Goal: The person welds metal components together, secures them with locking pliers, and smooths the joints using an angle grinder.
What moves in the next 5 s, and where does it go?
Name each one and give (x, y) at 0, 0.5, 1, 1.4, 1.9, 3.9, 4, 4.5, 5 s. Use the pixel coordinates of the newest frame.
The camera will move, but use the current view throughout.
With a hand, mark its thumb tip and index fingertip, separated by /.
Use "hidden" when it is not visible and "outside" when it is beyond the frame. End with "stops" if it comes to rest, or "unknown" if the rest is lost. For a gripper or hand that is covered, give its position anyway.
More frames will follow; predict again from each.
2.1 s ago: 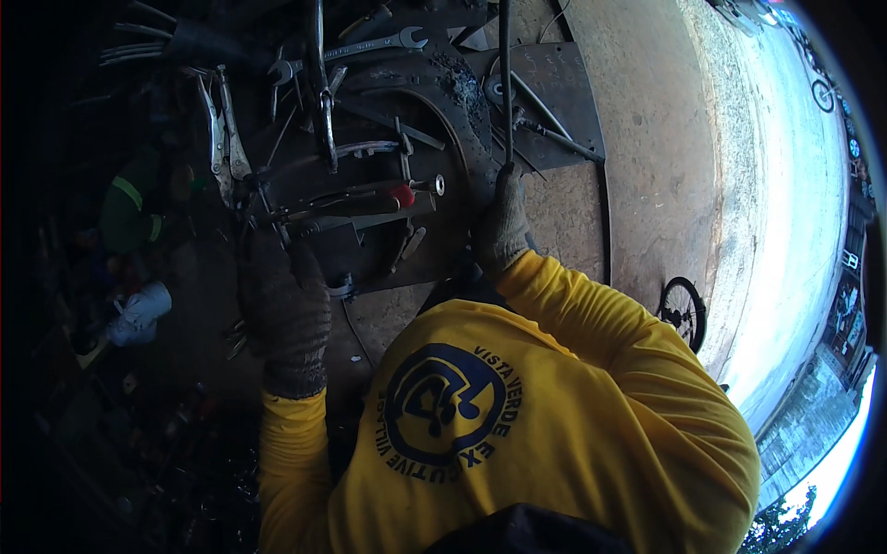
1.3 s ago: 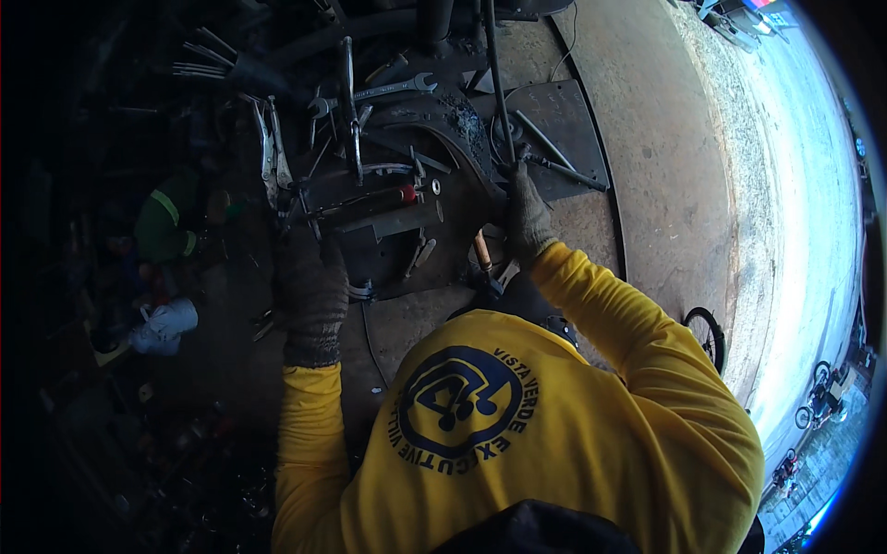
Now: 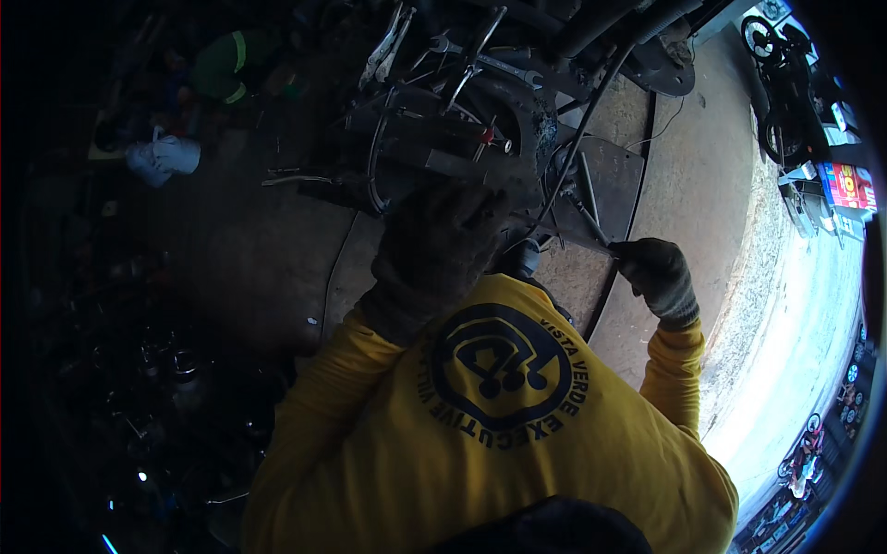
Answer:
curved thin metal rod: (571, 238) (511, 263) (518, 227) (482, 232) (481, 244) (462, 174) (453, 171) (445, 168) (442, 168)
left hand: (486, 231)/(504, 196) (476, 272)/(482, 252) (465, 264)/(462, 248) (431, 248)/(428, 228) (368, 255)/(370, 238) (316, 234)/(329, 218) (321, 221)/(333, 203) (337, 197)/(351, 182) (339, 195)/(352, 181)
right hand: (619, 264)/(614, 254) (597, 249)/(589, 233) (570, 209)/(563, 190) (453, 241)/(444, 237) (469, 241)/(463, 233) (439, 188)/(460, 165) (435, 183)/(463, 159) (430, 180)/(457, 156) (432, 179)/(456, 155)

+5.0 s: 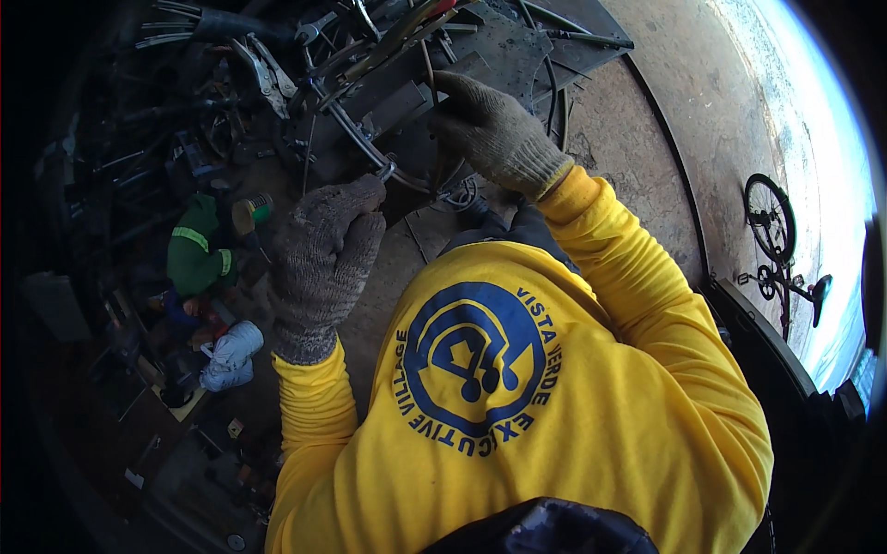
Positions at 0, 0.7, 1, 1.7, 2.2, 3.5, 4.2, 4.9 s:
curved thin metal rod: (435, 102) (425, 86) (419, 82) (408, 81) (411, 70) (439, 144) (413, 78) (409, 73)
left hand: (376, 219)/(372, 192) (415, 163)/(408, 125) (421, 141)/(429, 99) (426, 136)/(426, 90) (436, 123)/(433, 92) (449, 101)/(432, 73) (439, 133)/(426, 101) (444, 143)/(434, 101)
right hand: (438, 118)/(432, 81) (423, 117)/(422, 92) (424, 124)/(418, 93) (431, 140)/(422, 128) (463, 130)/(449, 104) (495, 114)/(505, 93) (521, 106)/(516, 87) (449, 47)/(421, 25)

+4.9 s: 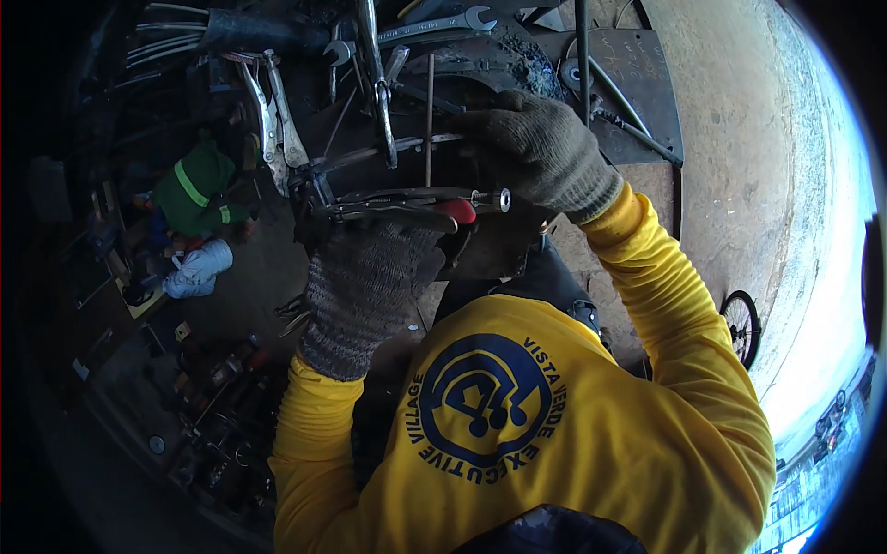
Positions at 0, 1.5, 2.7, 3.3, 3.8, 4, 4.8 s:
curved thin metal rod: (427, 163) (427, 164) (432, 160) (444, 192) (446, 158) (491, 103) (517, 173)
left hand: (433, 255)/(438, 211) (435, 254)/(437, 213) (436, 233)/(436, 195) (453, 199)/(450, 166) (471, 185)/(464, 157) (479, 188)/(477, 161) (482, 215)/(491, 188)
right hand: (478, 157)/(458, 119) (465, 163)/(453, 133) (559, 172)/(578, 139) (566, 312)/(572, 309) (573, 322)/(577, 319) (584, 300)/(587, 296) (648, 238)/(648, 238)

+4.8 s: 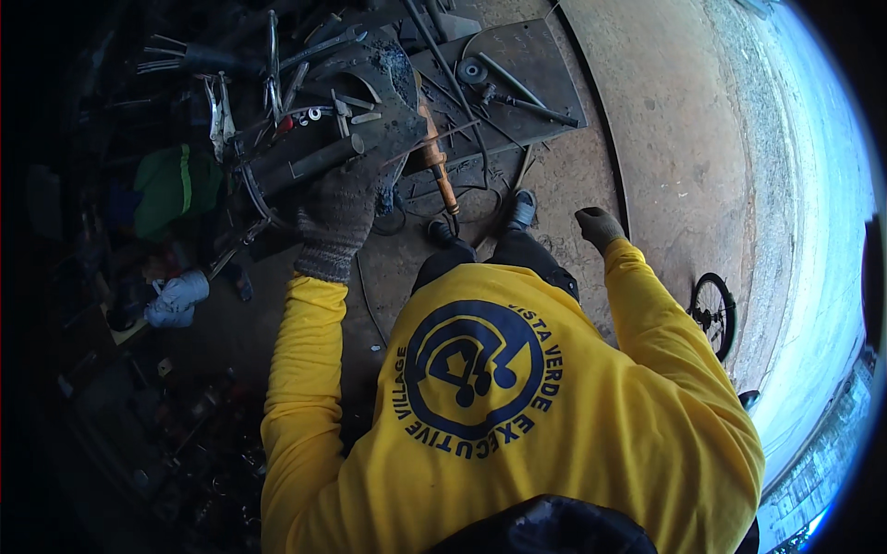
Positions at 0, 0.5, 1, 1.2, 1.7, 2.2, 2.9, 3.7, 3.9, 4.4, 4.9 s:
orange angle grinder: (432, 152) (432, 152) (432, 152) (432, 148) (433, 169) (553, 279) (617, 314) (519, 260) (515, 261) (434, 250) (522, 214)
left hand: (368, 177)/(372, 153) (379, 169)/(376, 145) (398, 203)/(392, 176) (412, 218)/(406, 191) (411, 235)/(413, 201) (438, 241)/(442, 215) (600, 221)/(591, 172) (590, 250)/(575, 189) (589, 256)/(593, 209) (543, 288)/(556, 216) (389, 161)/(388, 139)
right hand: (574, 214)/(577, 216) (561, 228)/(564, 229) (496, 210)/(507, 207) (449, 202)/(469, 192) (454, 215)/(465, 209) (528, 323)/(542, 315) (566, 291)/(562, 239) (577, 263)/(603, 186) (534, 225)/(570, 160) (488, 205)/(532, 160) (560, 200)/(575, 165)

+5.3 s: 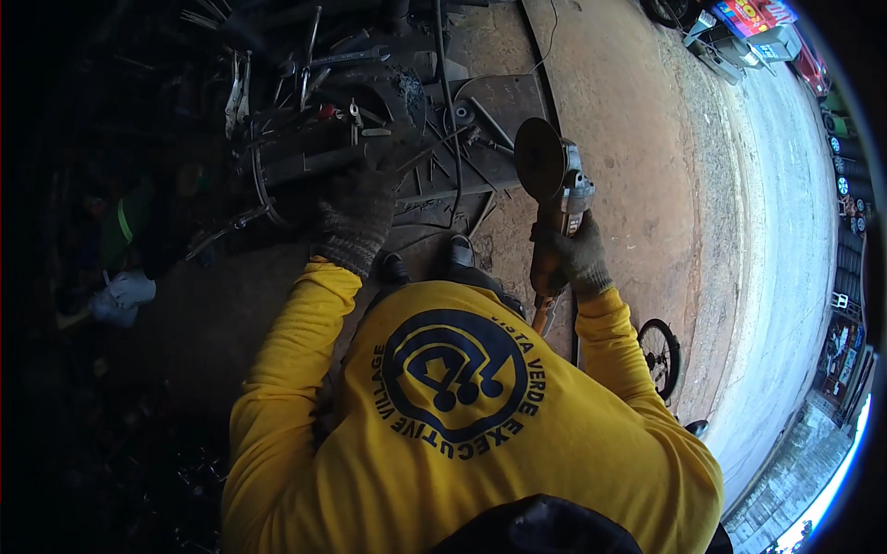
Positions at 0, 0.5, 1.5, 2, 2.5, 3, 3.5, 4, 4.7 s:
curved thin metal rod: (409, 163) (398, 162) (421, 167) (424, 163) stops
orange angle grinder: (561, 208) (564, 203) (512, 205) (510, 203) (509, 203) (508, 201) (506, 197) (512, 213) (508, 205)
left hand: (384, 179)/(383, 156) (397, 171)/(402, 150) (403, 170)/(416, 146) (404, 170)/(414, 146) (400, 175)/(419, 148) (397, 173)/(422, 147) (398, 178)/(415, 152) stops
right hand: (538, 233)/(552, 204) (543, 232)/(552, 204) (493, 233)/(507, 201) (489, 230)/(504, 198) (488, 231)/(504, 199) (488, 230)/(505, 197) (485, 223)/(503, 192) (493, 238)/(510, 205) (490, 233)/(508, 202)

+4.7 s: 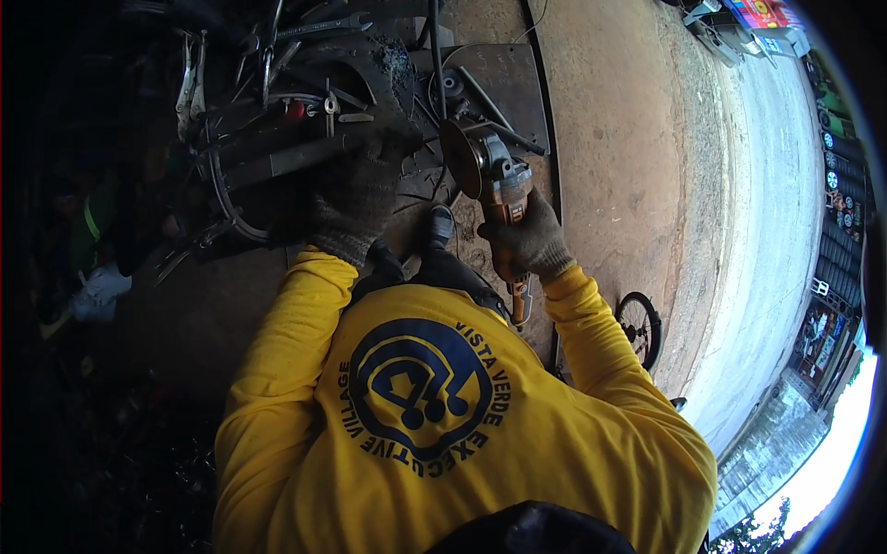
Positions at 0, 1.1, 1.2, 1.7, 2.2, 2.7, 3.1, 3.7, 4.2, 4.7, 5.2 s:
curved thin metal rod: (416, 144) (417, 143) (417, 142) (419, 141) (419, 141) (418, 143) (416, 144) (414, 145) (373, 163) (311, 201) (293, 207)
orange angle grinder: (502, 197) (500, 196) (500, 195) (499, 188) (501, 200) (500, 193) (501, 194) (507, 200) (527, 221) (534, 225) (530, 228)
right hand: (482, 229)/(501, 191) (479, 227)/(498, 191) (479, 225)/(497, 188) (478, 218)/(496, 180) (481, 229)/(500, 192) (479, 222)/(500, 185) (479, 223)/(498, 186) (483, 227)/(501, 194) (504, 238)/(523, 213) (513, 243)/(529, 218) (509, 250)/(526, 221)

